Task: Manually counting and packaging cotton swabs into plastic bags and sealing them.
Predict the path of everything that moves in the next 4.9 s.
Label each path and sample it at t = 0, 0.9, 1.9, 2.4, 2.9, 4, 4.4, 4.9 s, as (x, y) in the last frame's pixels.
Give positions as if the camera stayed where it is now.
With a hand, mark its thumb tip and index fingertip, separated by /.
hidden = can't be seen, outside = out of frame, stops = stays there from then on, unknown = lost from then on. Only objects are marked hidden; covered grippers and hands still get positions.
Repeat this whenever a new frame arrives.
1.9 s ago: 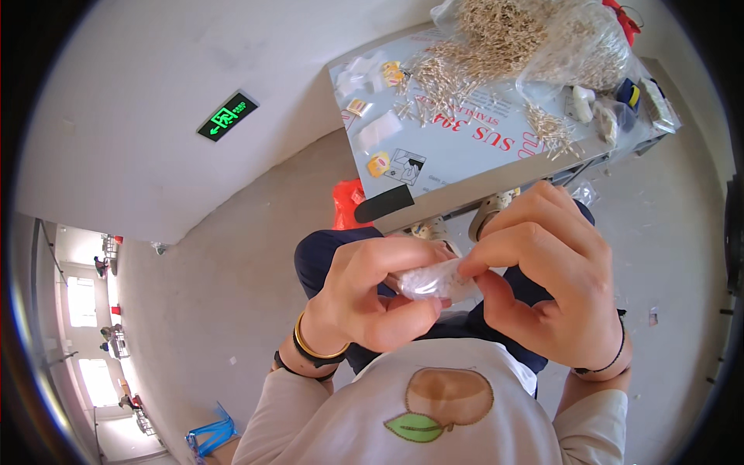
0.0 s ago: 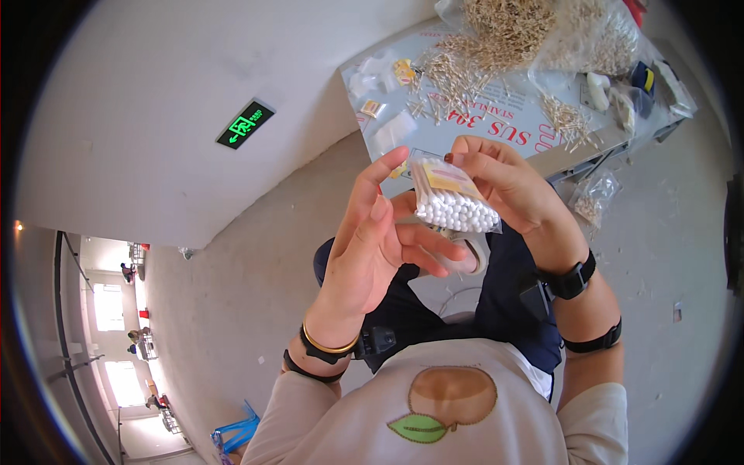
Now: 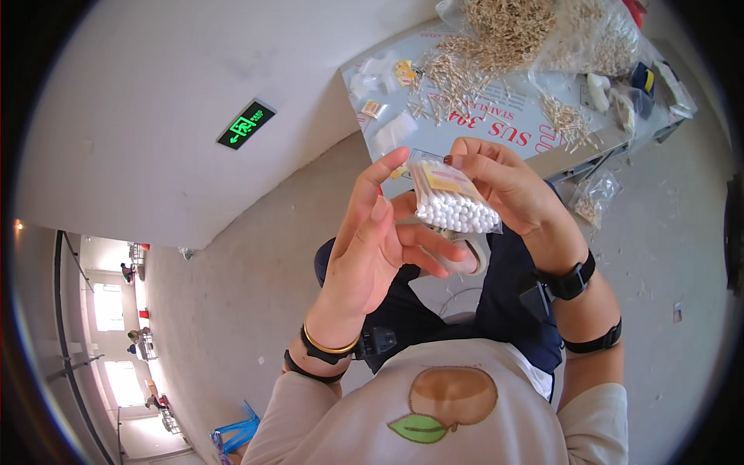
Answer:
clear zip pack of cotton swabs with yellow label: (453, 198) (423, 209) (438, 184) (444, 181) (448, 186) (455, 194) stops
left hand: (378, 194)/(400, 148) (387, 203)/(367, 150) (422, 172)/(422, 171) (434, 177)/(431, 175) (437, 185)/(433, 185) (461, 189)/(453, 189) (446, 187)/(447, 189) (456, 202)/(454, 186)
right hand: (459, 159)/(453, 170) (445, 165)/(449, 164) (447, 169)/(448, 168) (452, 172)/(451, 171) (459, 176)/(460, 176) (465, 186)/(469, 189) stops

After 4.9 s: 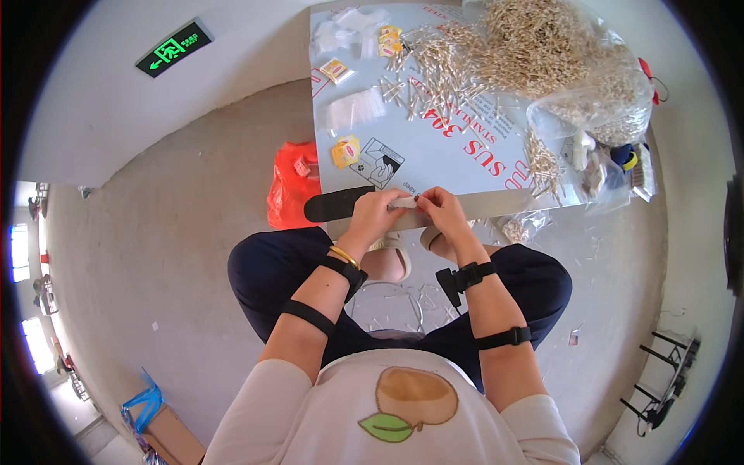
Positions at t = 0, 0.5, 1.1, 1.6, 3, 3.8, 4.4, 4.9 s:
clear zip pack of cotton swabs with yellow label: (405, 203) (406, 203) (410, 200) (398, 267) (376, 321) (387, 232) (455, 216) (445, 217)
clear zip pack of cotton swabs with yellow label: (336, 71) (336, 71) (336, 71) (336, 71) (336, 71) (336, 71) (335, 76) (358, 71)
left hand: (405, 214)/(406, 195) (415, 209)/(416, 194) (395, 199)/(390, 195) (403, 276)/(407, 249) (366, 314)/(363, 311) (377, 232)/(375, 223) (315, 85)/(335, 64) (358, 87)/(362, 49)
right hand: (417, 198)/(419, 200) (419, 199)/(420, 200) (429, 196)/(430, 197) (439, 260)/(441, 257) (400, 296)/(423, 291) (406, 223)/(409, 223) (469, 225)/(477, 218) (462, 223)/(469, 217)

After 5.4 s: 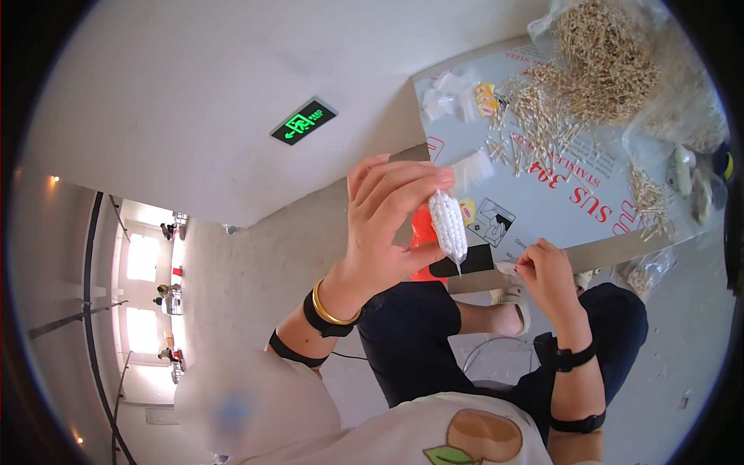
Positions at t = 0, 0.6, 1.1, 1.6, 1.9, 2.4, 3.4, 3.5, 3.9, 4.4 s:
clear zip pack of cotton swabs with yellow label: (509, 271) (496, 273) (494, 274) (491, 273) (491, 273) (490, 275) (490, 275) (490, 275) (491, 276) (495, 268)
clear zip pack of cotton swabs with yellow label: (448, 227) (409, 332) (410, 381) (433, 376) (436, 384) (442, 399) (429, 370) (427, 370) (402, 334) (450, 335)
left hand: (450, 231)/(447, 181) (429, 332)/(389, 304) (436, 377)/(395, 371) (441, 368)/(419, 373) (448, 377)/(405, 408) (460, 388)/(406, 461) (438, 374)/(458, 441) (438, 372)/(442, 443) (383, 412)/(387, 267) (432, 414)/(461, 281)
right hand: (520, 270)/(525, 267) (505, 270)/(511, 269) (504, 269)/(508, 268) (499, 270)/(505, 269) (499, 271)/(504, 270) (499, 270)/(504, 271) (499, 270)/(503, 272) (499, 270)/(503, 272) (499, 271)/(503, 272) (508, 259)/(509, 259)

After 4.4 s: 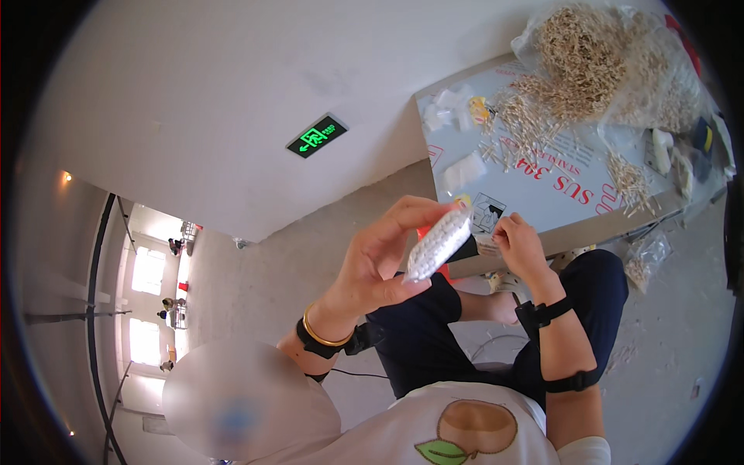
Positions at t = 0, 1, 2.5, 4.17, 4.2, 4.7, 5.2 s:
clear zip pack of cotton swabs with yellow label: (487, 244) (479, 239) (402, 360) (432, 269) (431, 269) (455, 269) hidden
clear zip pack of cotton swabs with yellow label: (439, 243) (458, 150) stops
left hand: (428, 294)/(441, 195) (466, 186)/(464, 178) (411, 379)/(380, 369) (441, 275)/(432, 256) (440, 273)/(431, 256) (458, 267)/(466, 259) (414, 236)/(426, 235)
right hand: (497, 236)/(499, 236) (493, 239)/(495, 235) (428, 372)/(405, 357) (447, 260)/(455, 256) (447, 259)/(454, 254) (514, 204)/(509, 210) (513, 202)/(510, 207)

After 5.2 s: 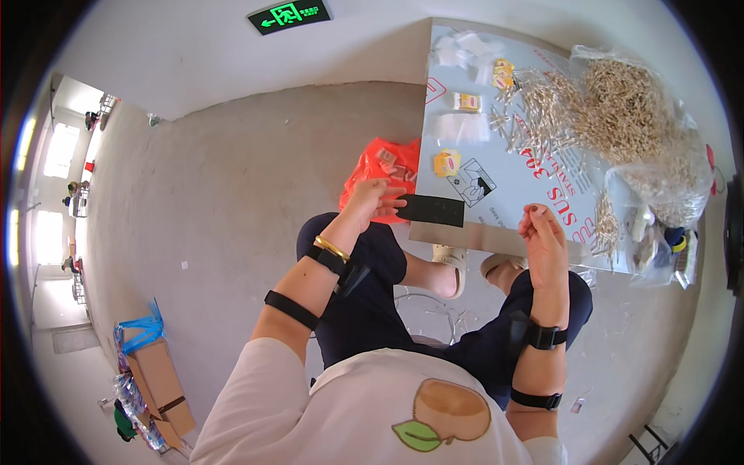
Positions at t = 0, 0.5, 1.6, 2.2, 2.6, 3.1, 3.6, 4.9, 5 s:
small empty clear zip bag: hidden hidden (450, 130) (476, 151) (474, 147) (455, 149) (443, 144) (442, 150) (441, 151)
left hand: (380, 178)/(392, 180) (452, 169)/(450, 162) (444, 130)/(435, 126) (475, 164)/(474, 154) (471, 165)/(476, 157) (458, 146)/(449, 155) (428, 146)/(433, 155) (434, 176)/(425, 171) (438, 166)/(433, 156)
right hand: (536, 210)/(528, 212) (588, 159)/(578, 152) (567, 139)/(556, 138) (484, 149)/(481, 152) (477, 148)/(473, 156) (456, 157)/(462, 159) (437, 164)/(447, 167) (457, 169)/(464, 173) (453, 168)/(458, 173)

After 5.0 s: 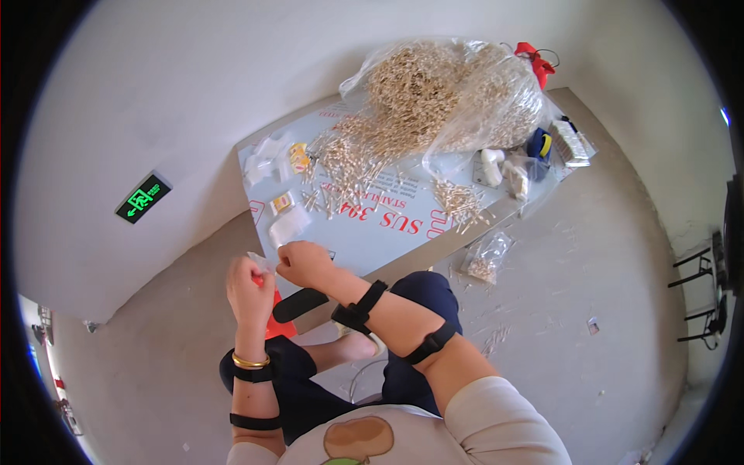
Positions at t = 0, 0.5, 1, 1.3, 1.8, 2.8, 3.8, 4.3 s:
small empty clear zip bag: (260, 263) (272, 275) (269, 279) (276, 274) (263, 278) (264, 284) (287, 313) (280, 314)
left hand: (265, 273)/(257, 269) (290, 286)/(270, 252) (285, 295)/(269, 262) (290, 284)/(268, 258) (277, 285)/(252, 263) (273, 290)/(257, 270) (281, 323)/(280, 305) (282, 322)/(279, 302)
right hand: (281, 267)/(289, 266) (281, 278)/(285, 278) (274, 280)/(282, 281) (286, 275)/(288, 271) (273, 273)/(272, 264) (270, 283)/(266, 277) (282, 253)/(284, 257) (285, 251)/(288, 256)

